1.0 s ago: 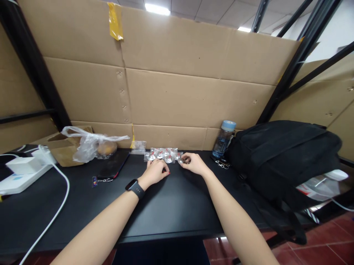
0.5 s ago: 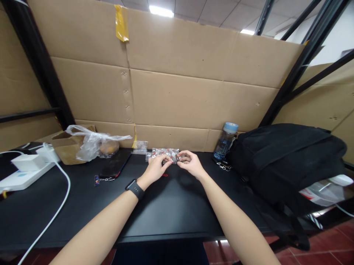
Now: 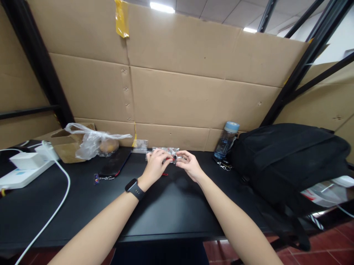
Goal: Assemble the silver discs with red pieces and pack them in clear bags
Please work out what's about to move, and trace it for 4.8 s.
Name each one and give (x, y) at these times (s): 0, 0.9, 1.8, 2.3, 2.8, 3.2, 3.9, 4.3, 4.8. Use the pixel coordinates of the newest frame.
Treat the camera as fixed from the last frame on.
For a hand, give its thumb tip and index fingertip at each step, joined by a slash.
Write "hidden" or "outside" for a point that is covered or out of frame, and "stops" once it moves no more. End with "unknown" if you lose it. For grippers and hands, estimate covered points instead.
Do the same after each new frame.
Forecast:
silver disc: (176, 158) (172, 158) (174, 181) stops
silver disc: hidden hidden hidden (188, 164) (186, 159) (173, 157) (172, 158) stops
small red piece: (172, 158) (171, 159) (174, 180) stops
small red piece: hidden hidden (165, 174) (165, 170) (169, 165) (169, 159) (170, 159) (170, 159) (172, 163)
left hand: (172, 159)/(172, 160) (172, 160)/(172, 161) (163, 173)/(165, 172) (165, 169)/(164, 170) (170, 165)/(169, 165) (170, 159)/(170, 160) (169, 159)/(171, 160) (170, 159)/(171, 160) (172, 162)/(173, 159)
right hand: (177, 164)/(178, 155) (175, 163)/(175, 163) (181, 176)/(181, 175) (187, 168)/(185, 162) (183, 165)/(182, 158) (172, 165)/(173, 155) (172, 165)/(175, 159) (173, 162)/(173, 160) (175, 162)/(174, 162)

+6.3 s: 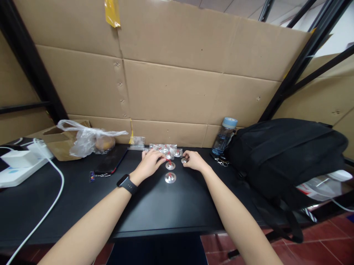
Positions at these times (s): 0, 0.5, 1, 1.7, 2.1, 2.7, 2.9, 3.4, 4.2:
silver disc: (185, 159) (179, 152) (168, 154) (168, 154) (167, 154) (165, 159) (163, 160) (160, 166) (160, 166)
small red piece: (168, 160) (168, 156) (165, 155) (167, 154) (167, 154) (164, 159) (162, 161) (160, 164) (160, 164)
small red piece: hidden hidden hidden hidden hidden hidden hidden (150, 166) (157, 156)
left hand: (166, 159)/(165, 160) (167, 155)/(166, 157) (166, 155)/(168, 156) (165, 155)/(167, 154) (166, 154)/(166, 154) (170, 162)/(171, 158) (168, 162)/(169, 162) (154, 158)/(157, 157) (157, 158)/(157, 158)
right hand: (185, 165)/(183, 158) (177, 158)/(178, 148) (169, 162)/(172, 154) (168, 161)/(171, 155) (170, 158)/(170, 157) (170, 160)/(170, 161) (169, 160)/(169, 161) (186, 167)/(185, 159) (184, 169)/(182, 160)

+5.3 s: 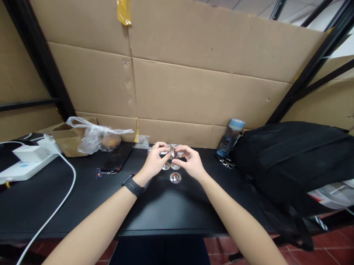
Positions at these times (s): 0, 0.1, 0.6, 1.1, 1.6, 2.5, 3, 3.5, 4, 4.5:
silver disc: (166, 166) (166, 166) (166, 166) (166, 166) (166, 166) (166, 166) (167, 160) (167, 153) (170, 155) hidden
silver disc: (174, 153) (174, 153) (175, 154) (178, 154) (175, 163) (188, 167) (187, 164) (182, 153) (175, 155) (174, 155)
small red piece: (170, 153) (171, 153) (170, 153) (174, 154) (177, 164) (190, 165) (186, 159) (181, 152) (179, 153) (176, 153)
left hand: (171, 153)/(173, 153) (172, 154)/(173, 154) (172, 154)/(173, 154) (174, 154)/(176, 152) (175, 169)/(177, 163) (164, 163)/(164, 167) (165, 158)/(165, 161) (167, 152)/(168, 152) (171, 154)/(171, 154) (156, 150)/(160, 147)
right hand: (173, 162)/(176, 152) (173, 162)/(176, 153) (177, 157)/(176, 156) (178, 160)/(178, 162) (179, 163)/(179, 164) (191, 168)/(188, 168) (190, 164)/(190, 167) (183, 152)/(183, 153) (177, 154)/(177, 151) (179, 154)/(179, 147)

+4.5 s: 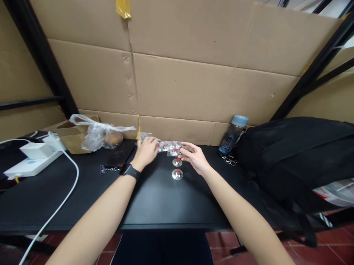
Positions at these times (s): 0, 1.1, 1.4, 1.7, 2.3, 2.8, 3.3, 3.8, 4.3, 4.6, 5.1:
silver disc: (176, 152) (188, 151) (191, 153) (192, 156) (191, 162) (189, 166) (188, 167) (189, 161) (188, 158) (188, 158) (178, 158)
small red piece: (178, 150) (190, 152) (193, 153) (192, 154) (192, 162) (190, 164) hidden hidden hidden hidden hidden
small clear bag: (146, 137) hidden hidden (186, 162) (185, 165) (185, 166) (187, 168) (186, 161) (190, 165) (191, 167) (188, 155)
left hand: (158, 147)/(162, 144) (183, 162)/(183, 159) (180, 167)/(181, 167) (184, 169)/(187, 167) (186, 173)/(189, 172) (185, 173)/(189, 174) (186, 173)/(188, 174) (187, 177)/(191, 173) (187, 179)/(191, 177) (181, 163)/(186, 163) (181, 159)/(181, 160)
right hand: (182, 151)/(181, 144) (191, 148)/(190, 141) (189, 159)/(186, 151) (191, 163)/(188, 156) (189, 171)/(190, 165) (192, 172)/(188, 165) (193, 171)/(191, 167) (191, 169)/(196, 165) (188, 161)/(191, 156) (194, 162)/(193, 158) (189, 157)/(192, 157)

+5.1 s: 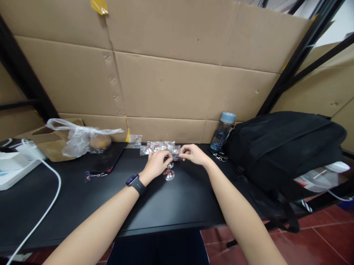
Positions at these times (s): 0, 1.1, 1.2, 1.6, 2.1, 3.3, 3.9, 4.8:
silver disc: (168, 158) (170, 151) (171, 151) (171, 152) (171, 151) (179, 146) hidden hidden
small clear bag: (176, 155) (171, 150) (171, 150) (171, 152) (170, 151) (179, 147) hidden hidden
left hand: (171, 159)/(171, 160) (167, 152)/(170, 147) (167, 152)/(170, 146) (166, 151)/(168, 148) (165, 152)/(164, 145) (136, 147)/(137, 143) (160, 162)/(160, 155) (135, 151)/(139, 145)
right hand: (179, 156)/(181, 156) (172, 156)/(171, 145) (171, 156)/(170, 148) (172, 155)/(173, 155) (176, 152)/(176, 156) (181, 148)/(183, 147) (164, 158)/(169, 154) (174, 164)/(167, 161)

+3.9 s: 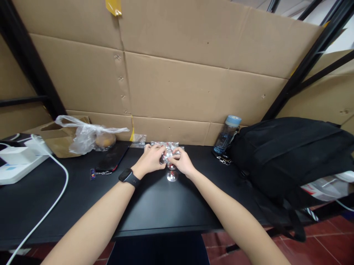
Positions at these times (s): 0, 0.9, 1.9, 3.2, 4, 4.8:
silver disc: (172, 176) (172, 176) (168, 155) hidden hidden hidden
silver disc: (171, 167) (172, 165) (178, 153) (178, 155) (189, 149) (191, 158)
small clear bag: (139, 140) (139, 140) (139, 140) (139, 140) (183, 165) (181, 166)
left hand: (165, 163)/(165, 156) (139, 150)/(143, 144) (166, 155)/(166, 158) (138, 149)/(138, 149) (176, 176)/(178, 173) (176, 178)/(180, 172)
right hand: (168, 159)/(173, 155) (179, 165)/(171, 162) (179, 155)/(179, 155) (178, 153)/(177, 146) (185, 155)/(188, 150) (189, 167)/(189, 161)

